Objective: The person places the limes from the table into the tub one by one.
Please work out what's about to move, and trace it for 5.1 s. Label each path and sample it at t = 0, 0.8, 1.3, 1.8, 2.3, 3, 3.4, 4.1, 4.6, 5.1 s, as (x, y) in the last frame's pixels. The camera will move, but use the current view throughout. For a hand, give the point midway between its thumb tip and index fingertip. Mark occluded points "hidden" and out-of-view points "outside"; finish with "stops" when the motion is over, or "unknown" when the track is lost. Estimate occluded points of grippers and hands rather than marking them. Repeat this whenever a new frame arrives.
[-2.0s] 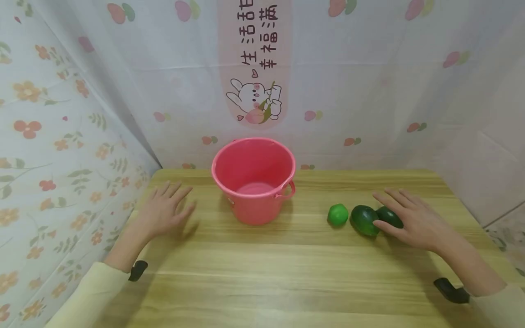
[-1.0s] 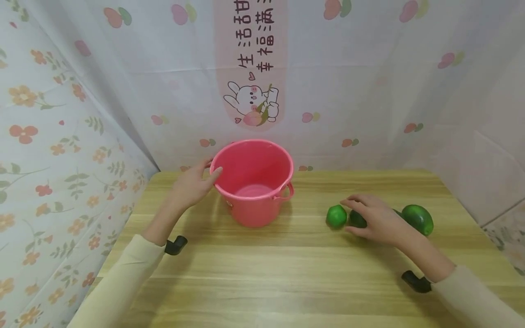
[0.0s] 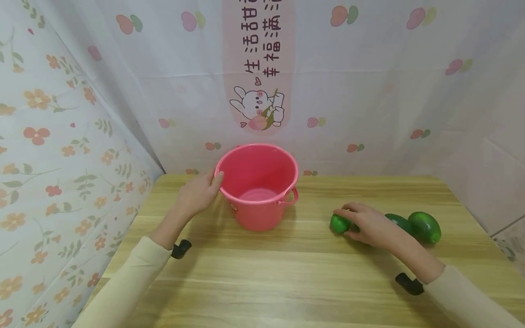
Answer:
small bright green lime: (340, 223) (340, 218) (344, 212) (342, 207) (341, 202) (333, 190) (328, 185) (317, 178) (311, 176) (311, 176)
right hand: (344, 225) (344, 220) (348, 214) (347, 208) (345, 204) (339, 192) (334, 187) (322, 181) (316, 179) (315, 179)

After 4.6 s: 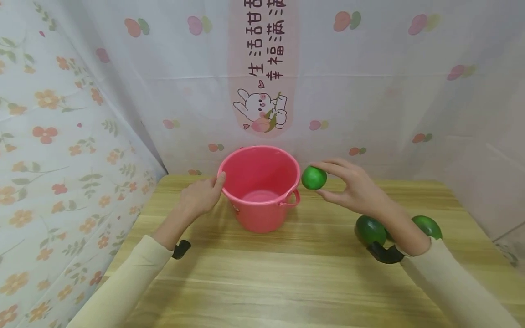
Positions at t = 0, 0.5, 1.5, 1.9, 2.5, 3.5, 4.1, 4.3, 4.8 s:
small bright green lime: (313, 178) (313, 177) (293, 174) (282, 173) (251, 199) stops
right hand: (318, 181) (317, 181) (295, 178) (283, 177) (276, 176) (309, 172) (334, 179) (339, 180) (350, 188)

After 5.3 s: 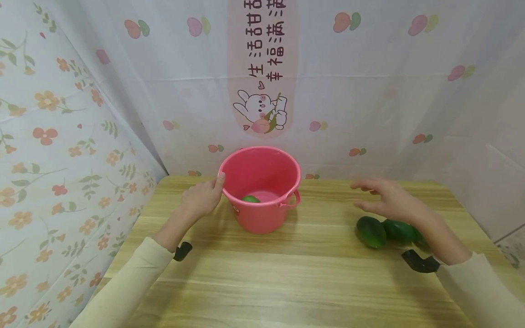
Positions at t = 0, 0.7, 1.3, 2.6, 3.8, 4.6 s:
large dark green lime: (371, 232) (371, 232) (371, 232) (368, 231) (362, 220) (348, 202)
right hand: (357, 197) (360, 209) (361, 225) (361, 233) (355, 220) (342, 203)

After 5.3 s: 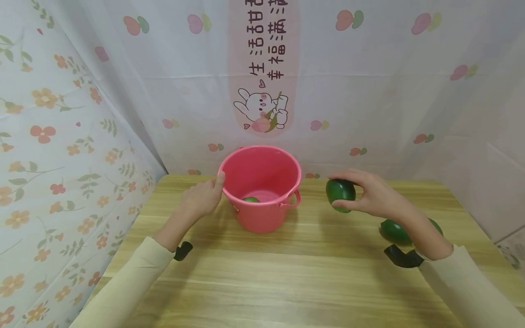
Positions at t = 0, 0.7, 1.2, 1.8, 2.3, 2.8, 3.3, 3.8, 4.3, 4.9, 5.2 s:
large dark green lime: (340, 194) (333, 187) (325, 183) (313, 175) (301, 171) (290, 170) (279, 169) (256, 190) stops
right hand: (335, 195) (328, 187) (320, 183) (308, 175) (295, 171) (282, 169) (271, 165) (277, 164) (293, 169) (307, 169) (314, 171)

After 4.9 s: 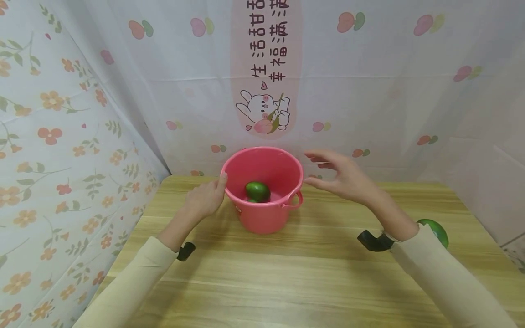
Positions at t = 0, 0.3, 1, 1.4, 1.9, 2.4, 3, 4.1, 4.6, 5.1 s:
right hand: (308, 170) (315, 173) (331, 181) (343, 186) (354, 194) (369, 204) (385, 218) (393, 234) (392, 234) (392, 229)

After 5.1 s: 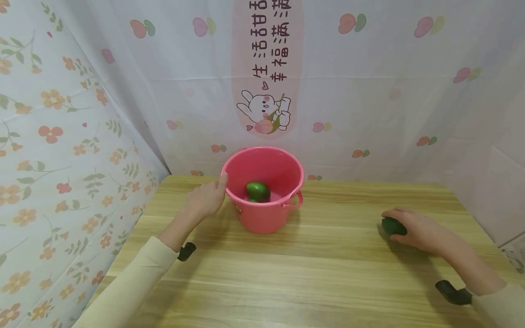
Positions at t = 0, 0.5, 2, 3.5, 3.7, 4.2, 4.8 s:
oval dark green lime: (395, 228) (389, 222) (353, 203) (329, 180) (325, 179) (317, 174) (304, 171)
right hand: (392, 230) (383, 225) (349, 203) (327, 183) (324, 181) (314, 177) (302, 172)

